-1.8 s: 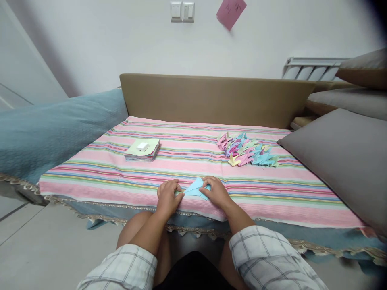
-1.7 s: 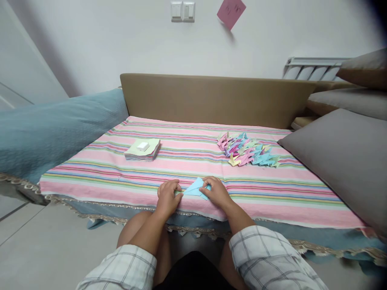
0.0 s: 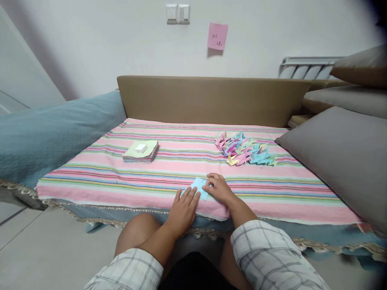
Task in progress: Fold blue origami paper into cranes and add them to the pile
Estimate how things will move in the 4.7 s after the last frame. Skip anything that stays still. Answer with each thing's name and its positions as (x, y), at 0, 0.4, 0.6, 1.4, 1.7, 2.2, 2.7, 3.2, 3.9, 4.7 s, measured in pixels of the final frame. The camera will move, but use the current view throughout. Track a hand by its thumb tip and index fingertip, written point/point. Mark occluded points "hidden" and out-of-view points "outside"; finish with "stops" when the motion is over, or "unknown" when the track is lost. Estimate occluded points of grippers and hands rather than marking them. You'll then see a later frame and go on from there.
light blue origami paper: (199, 188) (199, 188) (199, 188) (199, 187) (201, 188) (201, 187) (200, 188) (195, 186) (195, 190) (192, 191)
left hand: (194, 208)/(201, 194) (194, 208)/(202, 194) (195, 208)/(202, 194) (195, 208)/(202, 194) (194, 208)/(202, 194) (195, 208)/(202, 194) (195, 209)/(202, 194) (195, 210)/(200, 196) (194, 209)/(199, 194) (180, 207)/(187, 195)
right hand: (204, 187)/(205, 187) (205, 187)/(206, 187) (206, 186)/(207, 186) (205, 187)/(207, 173) (210, 185)/(208, 173) (211, 178)/(211, 175) (211, 181)/(208, 177) (194, 194)/(189, 184) (197, 191)/(194, 175) (198, 194)/(191, 182)

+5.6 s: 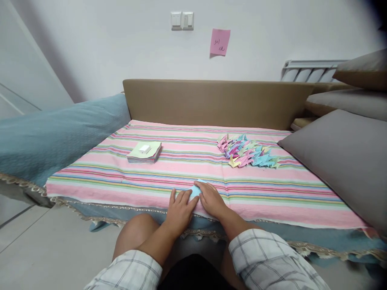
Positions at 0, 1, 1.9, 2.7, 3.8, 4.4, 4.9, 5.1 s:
light blue origami paper: (195, 191) (196, 191) (202, 189) (202, 192) (202, 184) (198, 182) (201, 183) (204, 185)
left hand: (192, 207)/(199, 197) (185, 206)/(192, 196) (189, 207)/(197, 198) (189, 196)/(194, 192) (201, 207)/(202, 191) (202, 208)/(202, 191) (198, 201)/(201, 192) (200, 193)/(201, 192)
right hand: (201, 194)/(193, 183) (201, 195)/(194, 182) (218, 185)/(212, 176) (207, 184)/(207, 175) (211, 182)/(212, 178) (204, 187)/(200, 182) (204, 187)/(199, 178) (208, 184)/(203, 179)

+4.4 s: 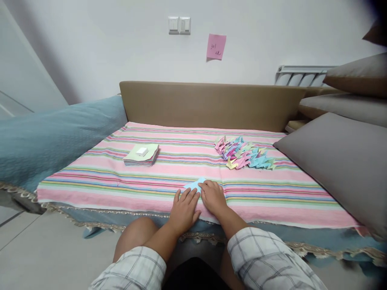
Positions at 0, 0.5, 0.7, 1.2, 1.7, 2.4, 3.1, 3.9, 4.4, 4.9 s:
light blue origami paper: (197, 184) (199, 185) (203, 188) (205, 184) (206, 181) (205, 183) (202, 181) (204, 183) (201, 187) (198, 186)
left hand: (201, 212)/(201, 194) (197, 204)/(200, 195) (199, 196)/(200, 194) (199, 189)/(199, 190) (200, 186)/(203, 183) (201, 186)/(204, 178) (199, 187)/(199, 181) (209, 193)/(200, 183) (193, 187)/(196, 183) (193, 183)/(188, 187)
right hand: (203, 190)/(198, 185) (203, 189)/(197, 181) (206, 186)/(201, 181) (217, 181)/(210, 180) (215, 182)/(209, 182) (207, 184)/(204, 177) (204, 184)/(201, 179) (209, 182)/(208, 183) (207, 183)/(208, 185) (203, 182)/(205, 186)

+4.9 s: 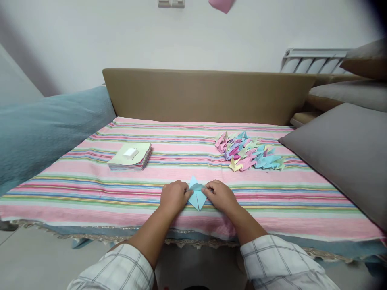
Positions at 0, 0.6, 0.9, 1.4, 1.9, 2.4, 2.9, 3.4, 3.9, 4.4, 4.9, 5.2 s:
light blue origami paper: (197, 194) (196, 194) (196, 194) (194, 192) (190, 198) (190, 195) (189, 195) (187, 194) (187, 194) (187, 193) (188, 192) (191, 193)
left hand: (191, 191)/(186, 195) (190, 188)/(186, 191) (189, 189)/(187, 188) (189, 185)/(185, 186) (189, 194)/(186, 194) (190, 192)/(184, 185) (185, 191)/(182, 191) (181, 193)/(183, 193) (184, 193)/(188, 187) (183, 196)/(191, 185) (186, 207)/(190, 185) (187, 203)/(191, 188)
right hand: (204, 189)/(206, 193) (202, 187)/(205, 189) (202, 188)/(203, 187) (205, 190)/(199, 189) (200, 201)/(195, 194) (200, 196)/(192, 195) (195, 197)/(193, 195) (195, 197)/(189, 189) (193, 196)/(189, 189) (193, 196)/(191, 192) (195, 196)/(193, 192) (196, 195)/(193, 190)

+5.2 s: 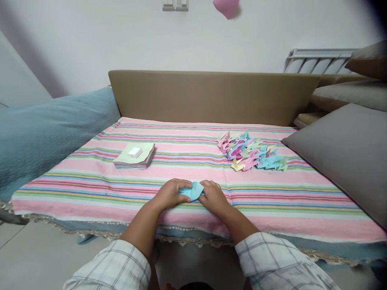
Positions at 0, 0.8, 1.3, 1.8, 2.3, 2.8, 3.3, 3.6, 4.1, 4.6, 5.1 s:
left hand: (190, 201)/(193, 186) (192, 200)/(192, 195) (191, 205)/(192, 200) (191, 203)/(192, 201) (190, 204)/(191, 199) (190, 203)/(192, 198) (191, 202)/(190, 175) (193, 198)/(193, 181) (194, 198)/(197, 183) (196, 196)/(198, 185) (196, 196)/(198, 185)
right hand: (198, 193)/(196, 189) (199, 196)/(198, 197) (201, 194)/(198, 181) (196, 194)/(194, 190) (194, 195)/(194, 191) (194, 196)/(193, 192) (197, 193)/(195, 191) (200, 194)/(198, 185) (203, 198)/(197, 188) (200, 198)/(196, 190) (202, 191)/(202, 192)

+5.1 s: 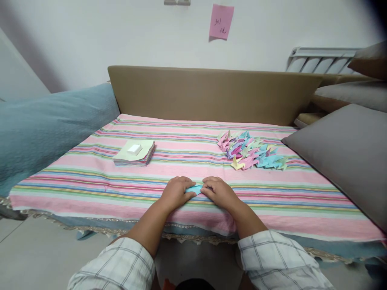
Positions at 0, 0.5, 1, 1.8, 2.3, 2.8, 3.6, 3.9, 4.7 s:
right hand: (202, 189)/(201, 190) (203, 186)/(203, 187) (210, 187)/(203, 186) (201, 192)/(202, 180) (197, 191)/(199, 178) (198, 190)/(198, 181) (205, 189)/(203, 184) (202, 191)/(202, 184) (201, 191)/(201, 183)

